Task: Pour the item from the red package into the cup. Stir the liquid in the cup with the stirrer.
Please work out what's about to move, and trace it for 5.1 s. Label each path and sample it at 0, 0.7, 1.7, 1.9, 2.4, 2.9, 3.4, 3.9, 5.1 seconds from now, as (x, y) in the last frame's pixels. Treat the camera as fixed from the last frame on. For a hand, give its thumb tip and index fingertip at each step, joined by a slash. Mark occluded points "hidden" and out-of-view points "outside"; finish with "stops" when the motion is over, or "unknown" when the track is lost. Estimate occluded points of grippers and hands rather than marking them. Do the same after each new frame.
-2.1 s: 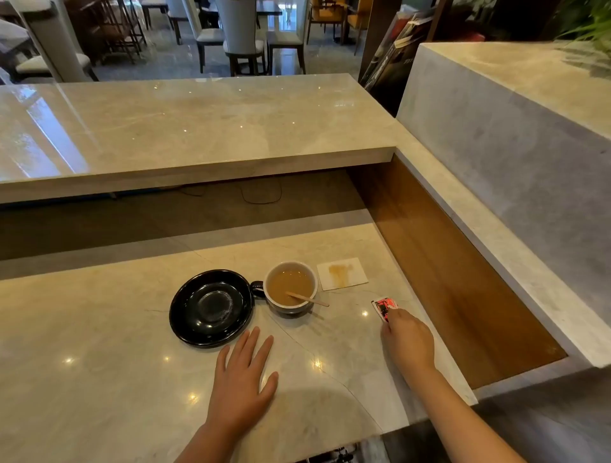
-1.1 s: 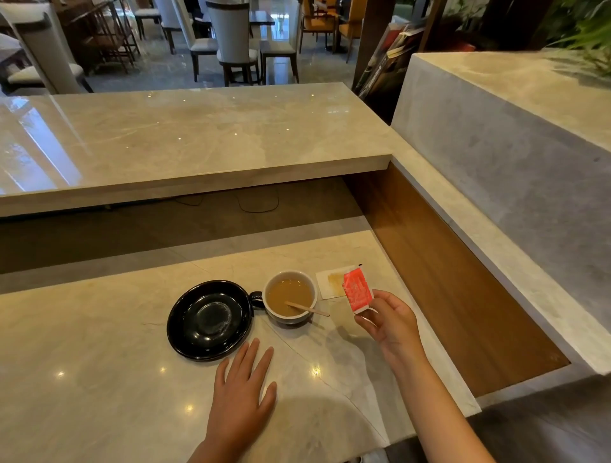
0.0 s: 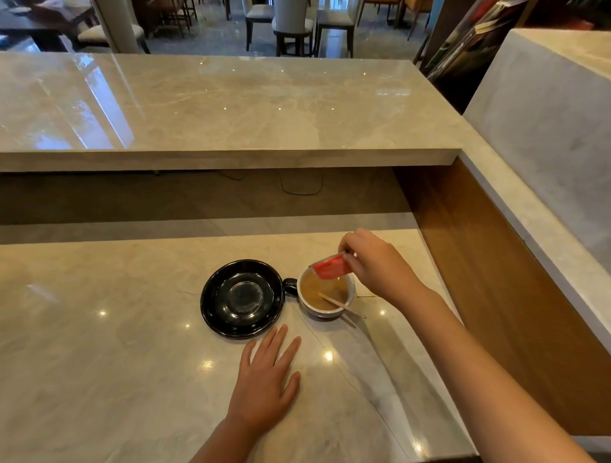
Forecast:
red sachet: (332, 266) (359, 270) (428, 329) stops
wooden stirrer: (341, 305) (341, 305) (341, 305) (341, 305) (341, 305) (341, 307) (335, 277) (344, 297) (337, 288)
right hand: (341, 252)/(339, 248) (372, 272)/(373, 273) (419, 349)/(420, 345) (416, 354)/(418, 340) (403, 342)/(405, 322) (349, 317)/(348, 311) (343, 276)/(338, 271) (358, 297)/(349, 295) (345, 294)/(339, 288)

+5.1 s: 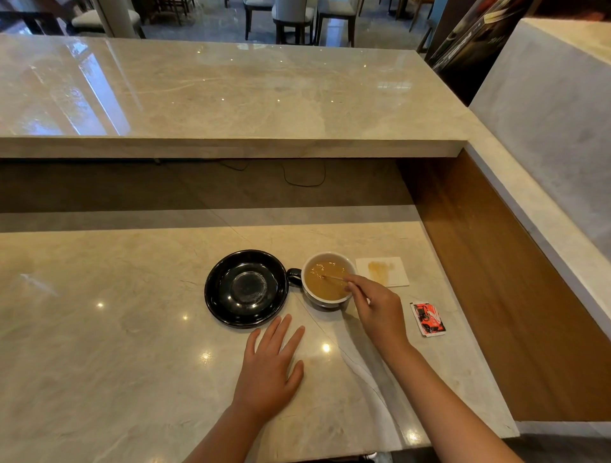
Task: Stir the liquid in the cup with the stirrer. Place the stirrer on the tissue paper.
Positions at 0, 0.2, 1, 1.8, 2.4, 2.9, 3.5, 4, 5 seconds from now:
wooden stirrer: (341, 279) (350, 285) (343, 278) (344, 287) (352, 287) (364, 291) (387, 290) (408, 265) (377, 289)
right hand: (350, 284)/(344, 278) (357, 296)/(352, 284) (351, 284)/(345, 277) (363, 282)/(353, 281) (363, 298)/(356, 290) (377, 288)/(366, 289) (426, 288)/(417, 287) (422, 271)/(416, 262) (383, 329)/(384, 318)

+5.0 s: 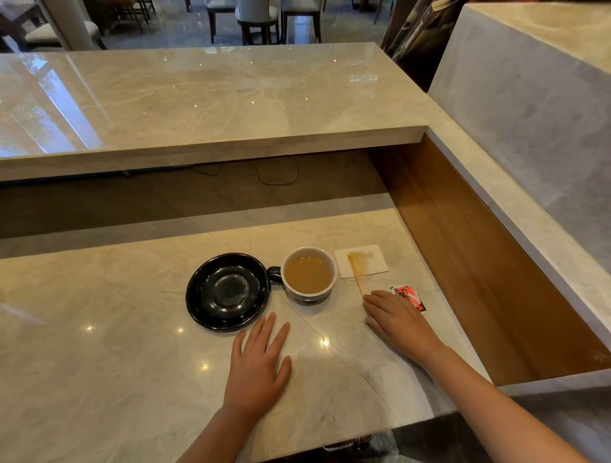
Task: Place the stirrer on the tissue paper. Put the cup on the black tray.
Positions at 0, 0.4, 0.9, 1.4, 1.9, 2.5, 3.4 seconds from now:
black cup with white interior: (308, 274) (308, 274) (308, 274) (306, 273) (280, 270) (220, 279) (222, 280)
right hand: (366, 316)/(366, 305) (364, 308)/(363, 300) (300, 302)/(297, 244) (300, 303)/(289, 250) (268, 299)/(258, 244) (212, 308)/(201, 257) (217, 309)/(202, 256)

